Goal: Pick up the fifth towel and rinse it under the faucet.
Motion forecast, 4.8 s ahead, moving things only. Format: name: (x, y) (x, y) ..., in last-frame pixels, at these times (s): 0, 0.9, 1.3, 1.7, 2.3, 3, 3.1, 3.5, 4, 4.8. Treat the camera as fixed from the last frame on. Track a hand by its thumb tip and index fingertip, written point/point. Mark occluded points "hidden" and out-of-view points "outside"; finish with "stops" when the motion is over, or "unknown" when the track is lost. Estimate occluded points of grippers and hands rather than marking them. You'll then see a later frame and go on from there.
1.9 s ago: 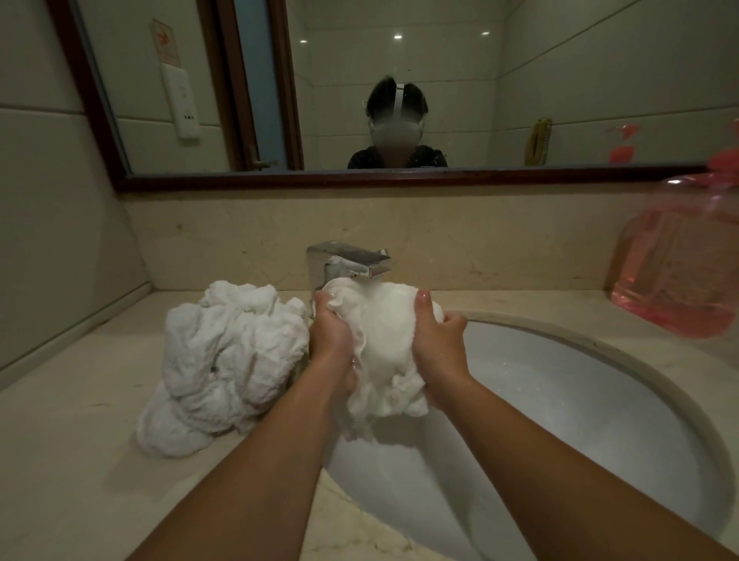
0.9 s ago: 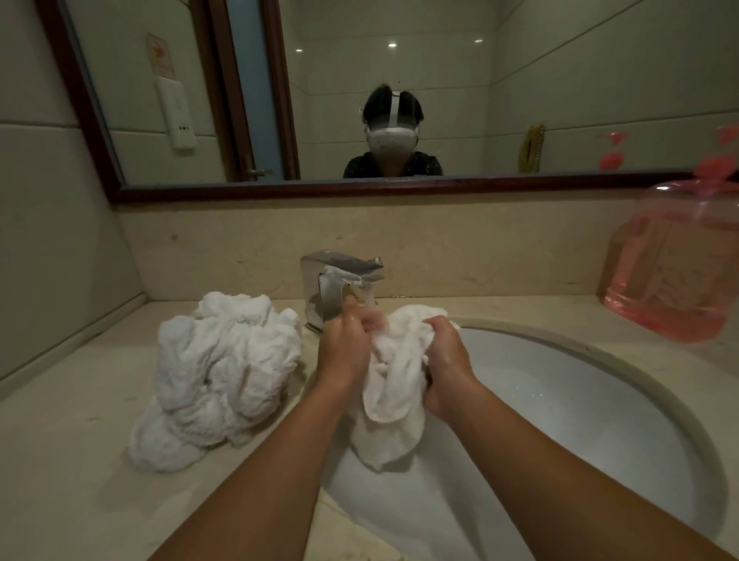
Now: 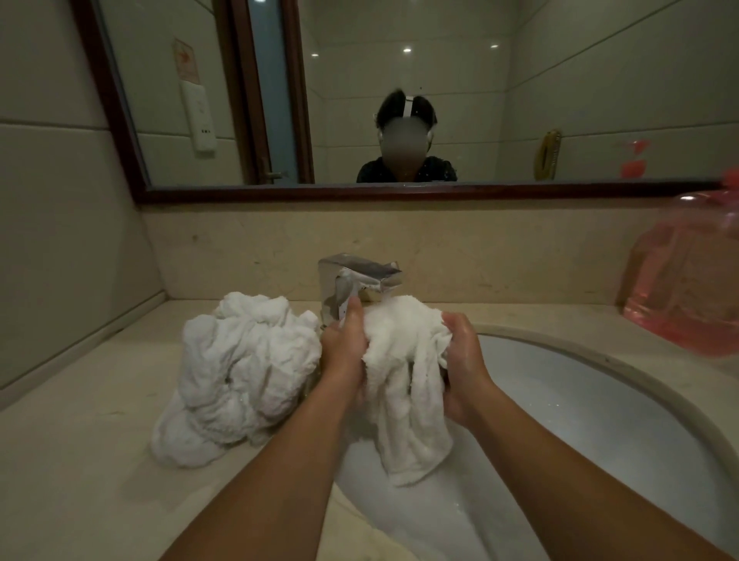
white towel with red embroidery: (405, 376) (412, 362) (400, 364) (415, 354) (415, 359) (420, 354) (422, 356) (414, 370) (418, 357) (405, 372)
left hand: (355, 296)/(364, 324) (363, 291)/(394, 328) (354, 290)/(382, 307) (363, 294)/(371, 298) (384, 296)/(389, 306) (376, 281)/(396, 310) (395, 290)/(409, 310) (341, 307)/(352, 330) (377, 283)/(388, 306) (358, 287)/(377, 322)
right hand: (432, 316)/(401, 332) (423, 316)/(423, 322) (403, 314)/(422, 314) (421, 325)/(438, 311) (416, 319)/(423, 310) (440, 301)/(444, 304) (430, 301)/(436, 305) (433, 306)/(445, 306) (435, 297)/(437, 299) (425, 315)/(426, 318)

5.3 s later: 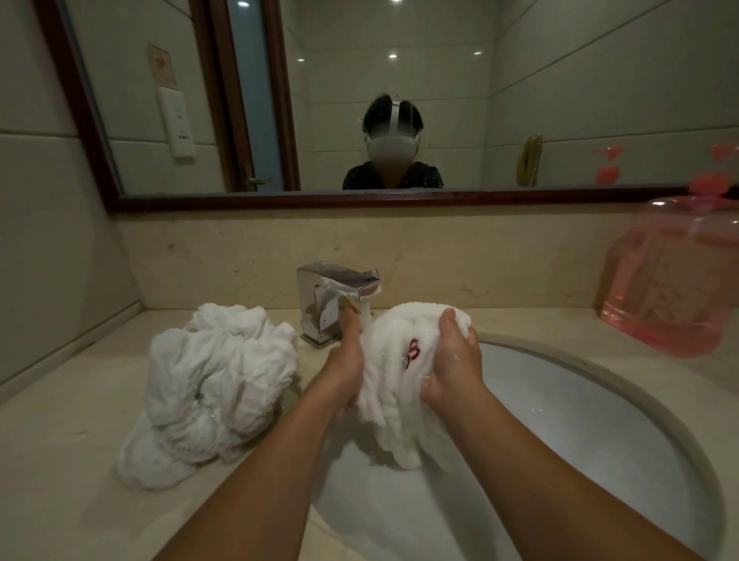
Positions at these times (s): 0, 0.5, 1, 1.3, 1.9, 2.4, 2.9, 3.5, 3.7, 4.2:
white towel with red embroidery: (400, 376) (389, 375) (395, 376) (380, 379) (382, 382) (380, 380) (375, 381) (383, 395) (382, 395) (384, 371)
left hand: (357, 304)/(381, 346) (360, 304)/(364, 335) (341, 304)/(348, 320) (314, 290)/(330, 310) (312, 294)/(330, 302) (310, 294)/(322, 293) (306, 293)/(313, 295) (330, 305)/(390, 326) (343, 305)/(383, 331) (342, 292)/(372, 317)
right hand: (442, 308)/(441, 310) (394, 313)/(414, 307) (408, 319)/(418, 311) (397, 325)/(396, 321) (414, 320)/(414, 334) (414, 322)/(420, 336) (418, 315)/(434, 321) (383, 318)/(394, 316) (402, 323)/(383, 333) (424, 303)/(384, 320)

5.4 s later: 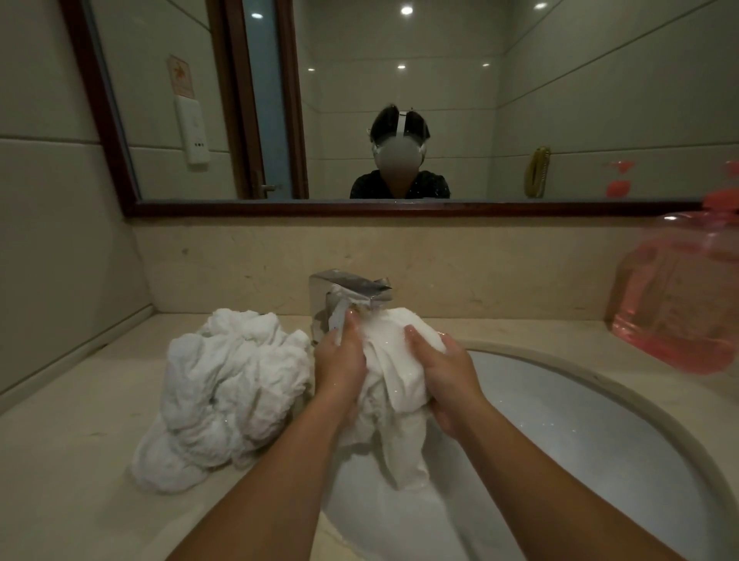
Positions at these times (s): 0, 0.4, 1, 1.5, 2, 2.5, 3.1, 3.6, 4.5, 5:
white towel with red embroidery: (393, 384) (388, 399) (400, 418) (392, 408) (405, 414) (394, 408) (395, 401) (380, 399) (390, 381) (385, 385)
left hand: (348, 306)/(359, 328) (332, 295)/(356, 333) (417, 339)/(393, 353) (371, 331)/(378, 343) (406, 349)/(395, 358) (357, 317)/(373, 327) (367, 315)/(376, 330) (336, 301)/(347, 307) (364, 313)/(388, 333) (338, 309)/(379, 319)
right hand: (402, 325)/(404, 332) (372, 354)/(390, 334) (424, 326)/(415, 353) (405, 339)/(412, 334) (419, 315)/(414, 332) (413, 320)/(388, 338) (423, 322)/(408, 319) (405, 337)/(375, 373) (422, 322)/(399, 350) (430, 342)/(373, 395)

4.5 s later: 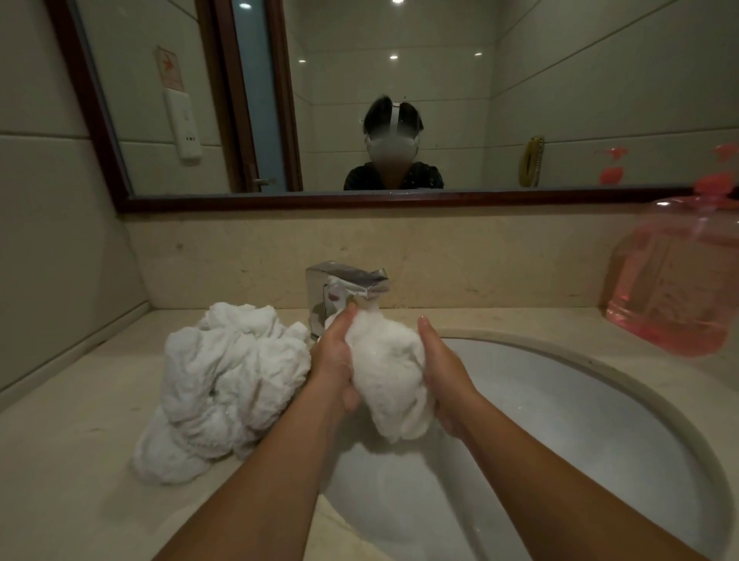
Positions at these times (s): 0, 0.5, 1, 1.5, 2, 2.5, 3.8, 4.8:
white towel with red embroidery: (388, 370) (384, 374) (392, 350) (388, 358) (398, 357) (399, 351) (402, 357) (408, 369)
left hand: (361, 304)/(385, 324) (335, 301)/(376, 310) (377, 308)/(379, 329) (374, 318)/(381, 326) (390, 302)/(404, 334) (380, 324)/(379, 323) (352, 302)/(366, 319) (392, 303)/(396, 335)
right hand: (419, 312)/(397, 340) (427, 331)/(372, 385) (413, 307)/(409, 313) (399, 309)/(411, 301) (421, 297)/(414, 310) (425, 302)/(422, 328) (415, 317)/(402, 333) (421, 313)/(408, 309)

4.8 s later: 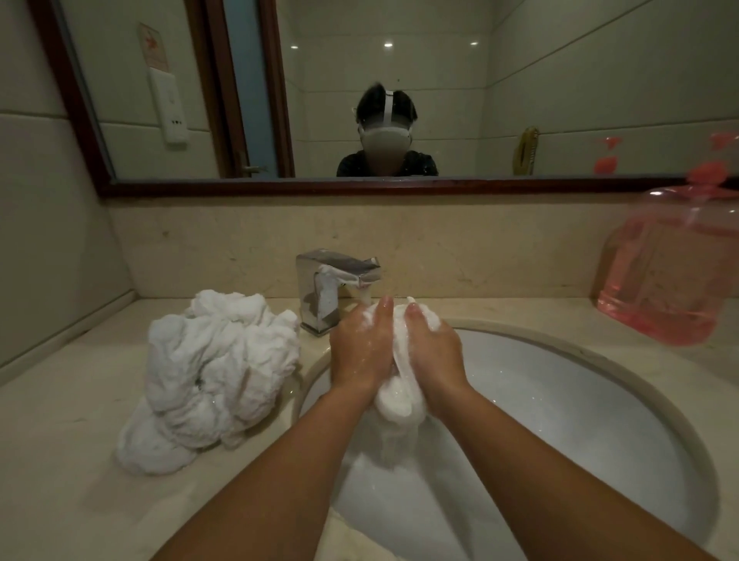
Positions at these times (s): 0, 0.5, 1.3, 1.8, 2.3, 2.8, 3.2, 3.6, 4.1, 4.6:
white towel with red embroidery: (400, 359) (395, 377) (395, 351) (396, 346) (384, 357) (381, 351) (380, 367) (384, 368) (386, 373) (405, 329)
left hand: (384, 292)/(389, 324) (359, 284)/(381, 312) (372, 280)/(397, 318) (355, 282)/(372, 307) (348, 302)/(350, 308) (343, 289)/(351, 300) (366, 302)/(376, 311) (366, 294)/(378, 299) (355, 291)/(367, 297) (348, 291)/(387, 323)
right hand: (414, 301)/(401, 298) (389, 309)/(384, 337) (422, 289)/(415, 309) (409, 307)/(380, 314) (402, 305)/(396, 305) (404, 293)/(402, 304) (384, 306)/(377, 316) (376, 294)/(373, 314) (367, 307)/(373, 319) (425, 297)/(426, 301)

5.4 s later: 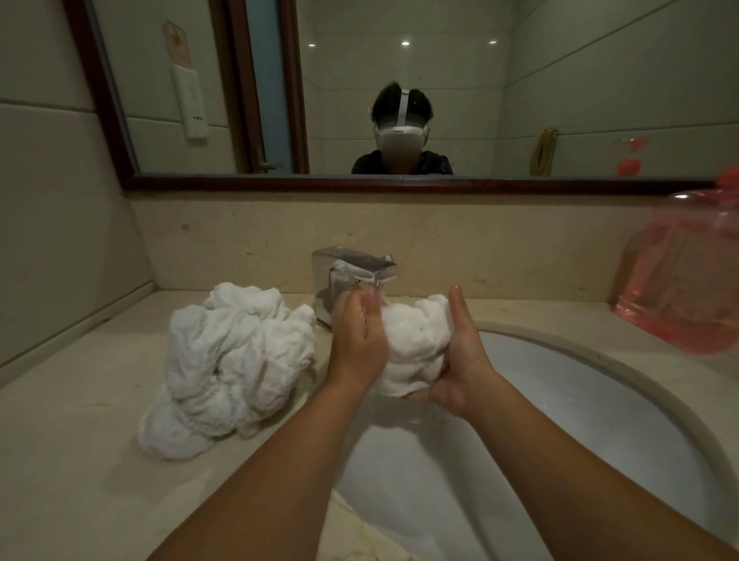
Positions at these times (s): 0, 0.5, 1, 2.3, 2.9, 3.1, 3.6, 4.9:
white towel with red embroidery: (413, 345) (421, 327) (412, 347) (404, 339) (402, 338) (400, 339) (399, 343) (411, 346)
left hand: (370, 293)/(384, 305) (364, 272)/(391, 309) (378, 312)/(379, 319) (372, 297)/(392, 305) (384, 299)/(412, 312) (382, 294)/(407, 310) (380, 279)/(404, 303) (405, 294)/(410, 321)
right hand: (452, 290)/(394, 324) (442, 295)/(453, 297) (436, 294)/(420, 315) (406, 303)/(413, 297) (402, 302)/(424, 282) (396, 303)/(406, 295) (398, 286)/(405, 296) (422, 295)/(425, 302)

